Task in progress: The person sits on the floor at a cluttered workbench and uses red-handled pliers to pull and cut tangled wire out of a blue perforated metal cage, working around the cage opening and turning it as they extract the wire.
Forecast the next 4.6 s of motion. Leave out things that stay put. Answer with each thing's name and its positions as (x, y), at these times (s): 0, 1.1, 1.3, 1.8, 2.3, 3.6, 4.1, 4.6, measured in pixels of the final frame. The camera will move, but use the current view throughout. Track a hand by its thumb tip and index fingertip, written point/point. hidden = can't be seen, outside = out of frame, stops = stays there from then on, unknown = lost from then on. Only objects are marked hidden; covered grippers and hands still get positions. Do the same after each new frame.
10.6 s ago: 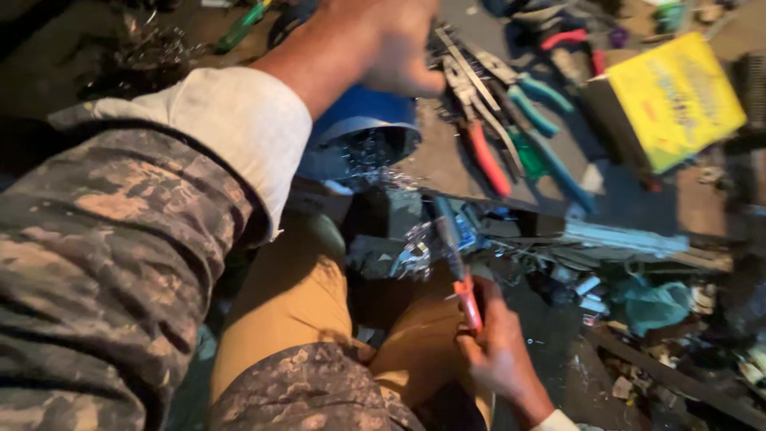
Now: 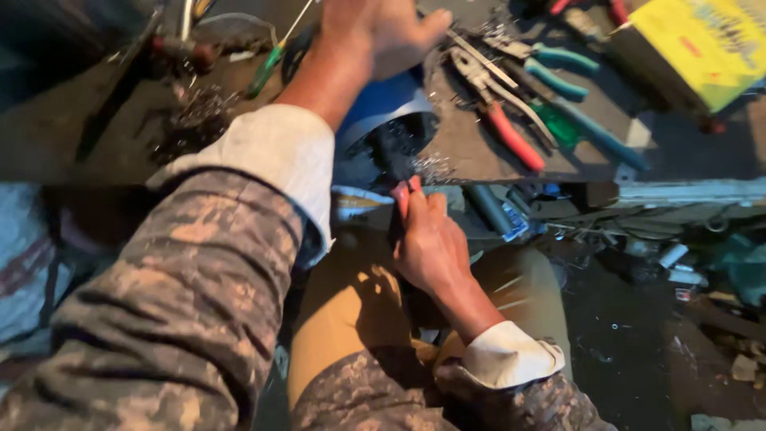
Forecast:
red-handled cutting pliers: (406, 189) (433, 281) (436, 282) (443, 282) (428, 219) (405, 200) (415, 188) (405, 182)
blue perforated metal housing: hidden (376, 109) (377, 109) (381, 103) (374, 102) hidden hidden (377, 92)
right hand: (401, 230)/(406, 190) (435, 288)/(431, 293) (435, 286)/(432, 294) (439, 290)/(431, 281) (457, 273)/(420, 224) (427, 247)/(395, 196) (436, 231)/(410, 193) (410, 225)/(410, 205)

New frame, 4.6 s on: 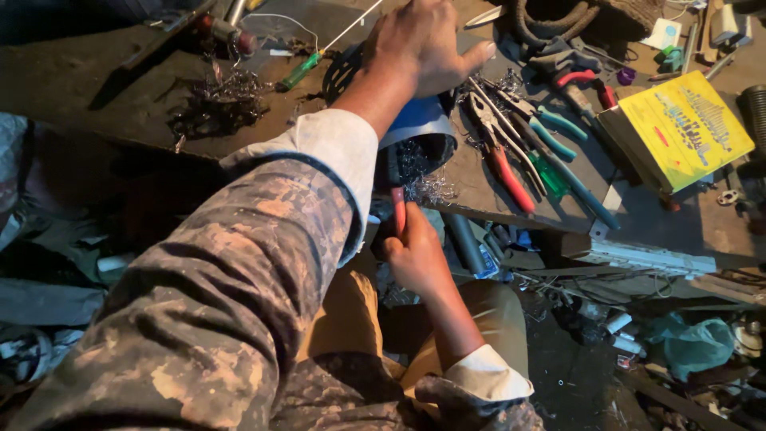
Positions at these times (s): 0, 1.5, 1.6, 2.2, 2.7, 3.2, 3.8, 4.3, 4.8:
red-handled cutting pliers: (399, 204) (422, 285) (421, 286) (418, 292) stops
blue perforated metal housing: (403, 117) (410, 100) (413, 102) (410, 113) stops
left hand: (515, 40)/(459, 21) (364, 50)/(354, 34) (387, 39)/(373, 18) (407, 54)/(389, 31) unknown
right hand: (396, 243)/(399, 225) (428, 325)/(412, 282) (429, 330)/(412, 285) (424, 335)/(407, 291) (419, 333)/(404, 297) (412, 326)/(405, 302) (416, 323)/(408, 304) (417, 324)/(408, 294) (416, 325)/(409, 303)

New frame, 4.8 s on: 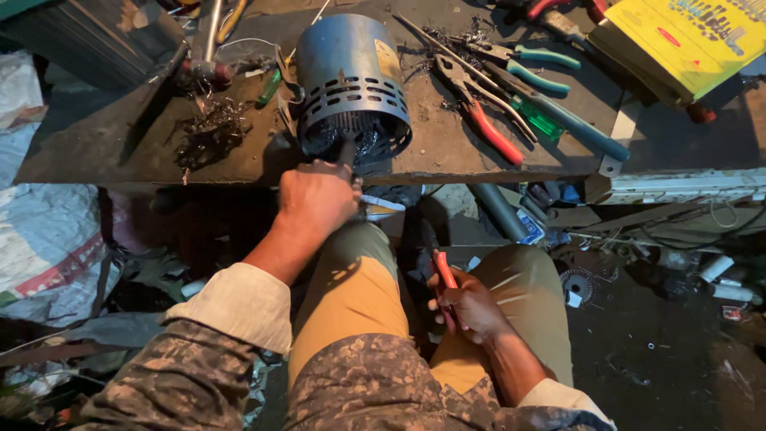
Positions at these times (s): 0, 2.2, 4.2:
red-handled cutting pliers: (440, 266) (442, 259) (381, 200)
blue perforated metal housing: (352, 87) (353, 92) (366, 96)
left hand: (356, 189)/(344, 158) (372, 20)/(335, 7) (374, 33)/(348, 33)
right hand: (440, 298)/(431, 278) (445, 300)/(431, 266) (393, 237)/(383, 213)

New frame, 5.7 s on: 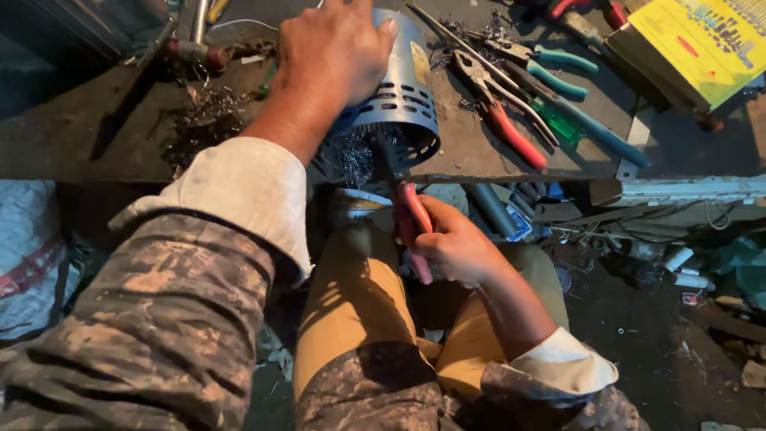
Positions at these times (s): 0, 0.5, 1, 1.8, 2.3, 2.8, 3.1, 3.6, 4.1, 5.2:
red-handled cutting pliers: (403, 201) (402, 188) (387, 211) (359, 204) (386, 208) (386, 207) (394, 200) (378, 202) (393, 203) (384, 171)
left hand: (391, 25)/(361, 7) (396, 25)/(365, 20) (389, 30)/(356, 11) (383, 32)/(350, 18) (383, 32)/(349, 18) (384, 31)/(350, 18) (385, 32)/(352, 15) (388, 32)/(361, 9) (387, 27)/(356, 14) (380, 26)/(351, 10)
right hand: (418, 247)/(399, 223) (409, 236)/(413, 198) (426, 245)/(374, 201) (365, 249)/(355, 217) (400, 255)/(376, 220) (416, 256)/(374, 213) (409, 241)/(384, 216) (379, 242)/(378, 219) (410, 255)/(380, 211) (373, 215)/(374, 189)

